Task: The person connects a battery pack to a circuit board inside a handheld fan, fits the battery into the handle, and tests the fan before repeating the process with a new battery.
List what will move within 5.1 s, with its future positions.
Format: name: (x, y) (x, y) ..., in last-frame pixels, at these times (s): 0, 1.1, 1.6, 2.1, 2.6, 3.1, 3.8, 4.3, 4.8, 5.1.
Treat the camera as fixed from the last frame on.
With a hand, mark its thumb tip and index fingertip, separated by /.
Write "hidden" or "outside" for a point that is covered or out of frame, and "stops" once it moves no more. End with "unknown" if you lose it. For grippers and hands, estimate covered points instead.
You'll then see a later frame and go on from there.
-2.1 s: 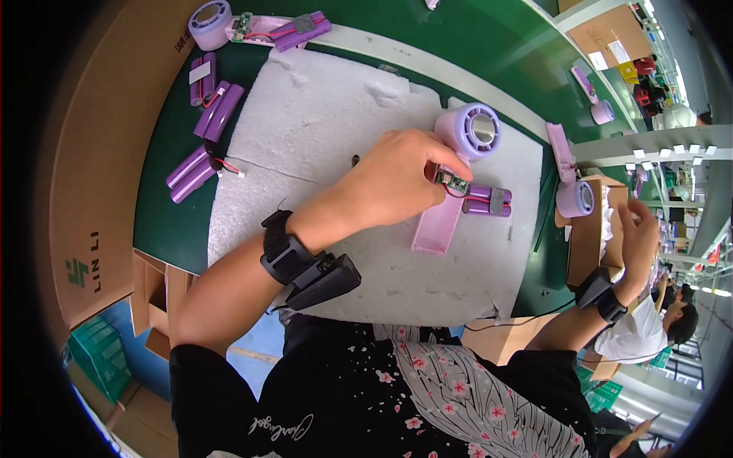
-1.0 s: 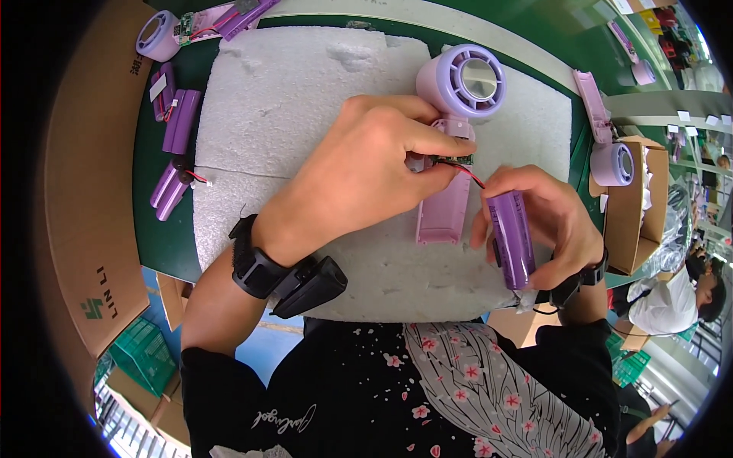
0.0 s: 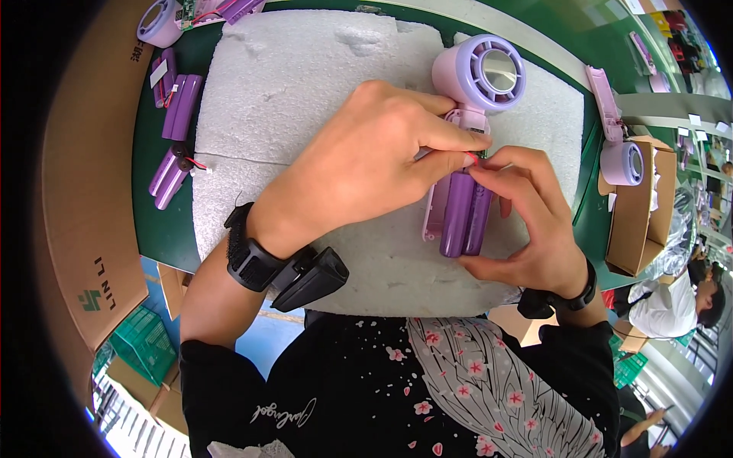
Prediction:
lilac handheld fan with open handle: (470, 124) (366, 177) (237, 243) (224, 262) (238, 244) (366, 174) (349, 174) outside hidden hidden
purple twin-cell battery pack: (465, 214) (452, 204) (452, 207) (445, 210) (436, 205) (402, 212) (388, 234) outside outside outside
left hand: (447, 154)/(481, 134) (450, 149)/(482, 134) (457, 149)/(483, 132) (457, 148)/(480, 131) (456, 145)/(473, 131) (453, 162)/(478, 132) (444, 182)/(473, 136) (434, 111)/(446, 65) (463, 127)/(475, 110) (471, 127)/(480, 114)
right hand: (467, 247)/(475, 170) (456, 239)/(474, 205) (471, 236)/(506, 220) (466, 237)/(517, 223) (461, 227)/(507, 222) (456, 229)/(492, 210) (456, 224)/(467, 163) (491, 35)/(513, 1) (584, 15)/(599, 12) (601, 31)/(613, 31)

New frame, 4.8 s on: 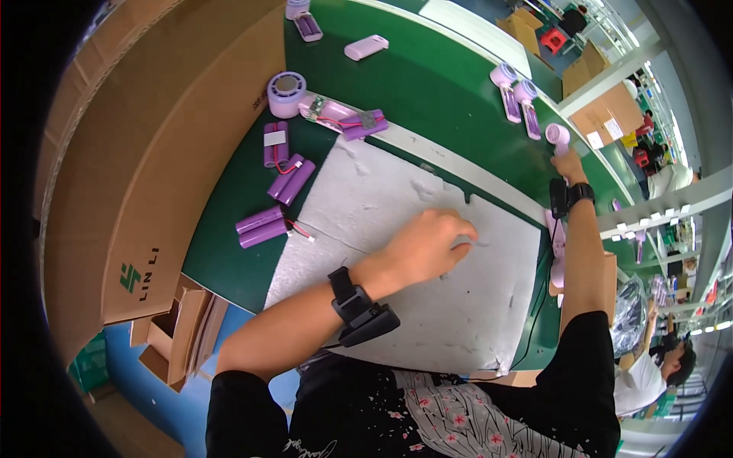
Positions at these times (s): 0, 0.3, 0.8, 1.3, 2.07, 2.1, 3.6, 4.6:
lilac handheld fan with open handle: (558, 248) (558, 248) (554, 247) (473, 243) (420, 319) (424, 318) (483, 262) (476, 256)
purple twin-cell battery pack: (261, 227) (261, 227) (261, 227) (261, 227) (261, 227) (261, 227) (510, 280) (487, 296)
left hand: (463, 248)/(471, 237) (468, 248)/(474, 240) (458, 245)/(463, 240) (485, 227)/(475, 220) (472, 254)/(479, 245) (474, 253)/(480, 244) (452, 274)/(459, 266) (438, 271)/(461, 270)
right hand: (551, 158)/(563, 152) (563, 167)/(573, 165) (548, 229)/(552, 208) (490, 286)/(466, 272) (334, 249)/(349, 233) (326, 244)/(342, 228) (479, 274)/(491, 269) (463, 285)/(471, 282)

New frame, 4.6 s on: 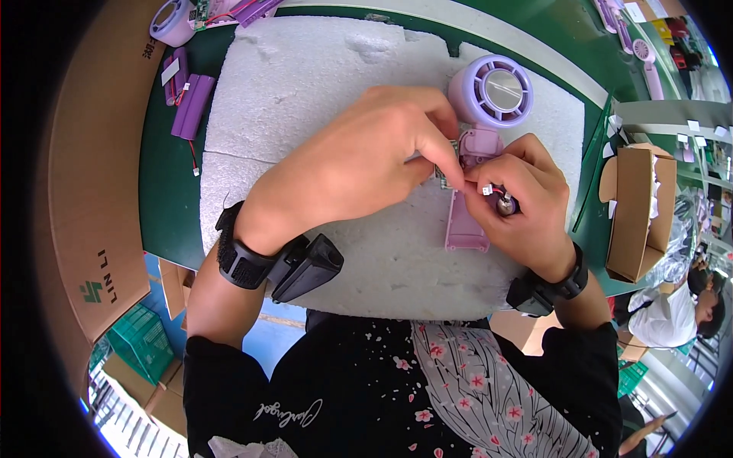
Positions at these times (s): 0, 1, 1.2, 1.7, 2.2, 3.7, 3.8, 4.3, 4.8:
purple twin-cell battery pack: (507, 204) (506, 210) (525, 203) (528, 197) (524, 195) (525, 174) (525, 174) (529, 167) (537, 175)
left hand: (424, 172)/(460, 169) (455, 178)/(449, 170) (458, 173)/(449, 169) (450, 184)/(465, 170) (439, 183)/(464, 149) (447, 161)/(477, 134) (446, 159)/(477, 136) (449, 160)/(479, 136) (451, 167)/(484, 134)
right hand: (472, 186)/(480, 185) (472, 189)/(478, 182) (477, 180)/(485, 169) (476, 187)/(478, 171) (476, 183)/(476, 169) (479, 163)/(499, 125) (478, 164)/(497, 127) (485, 161)/(499, 131) (493, 165)/(503, 146)

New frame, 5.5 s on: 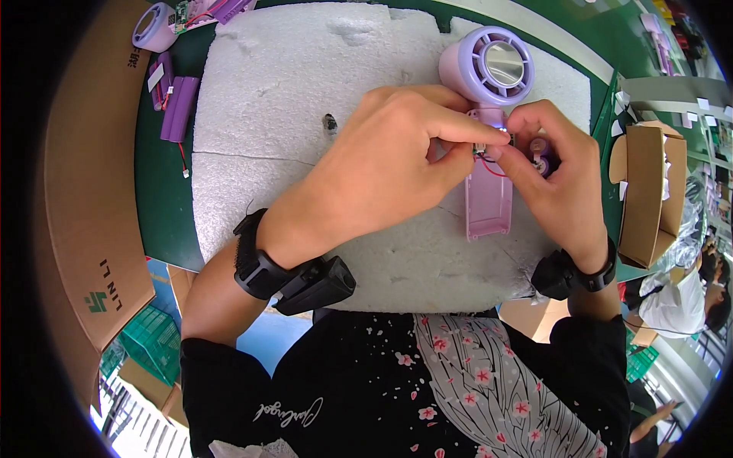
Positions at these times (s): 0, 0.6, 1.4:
lilac handheld fan with open handle: (488, 126) (454, 96) (455, 104)
purple twin-cell battery pack: (542, 156) (514, 142) (499, 146)
left hand: (449, 150)/(495, 138) (426, 124)/(457, 102) (432, 132)/(463, 108)
right hand: (494, 160)/(506, 126) (525, 160)/(515, 120) (515, 164)/(520, 145)

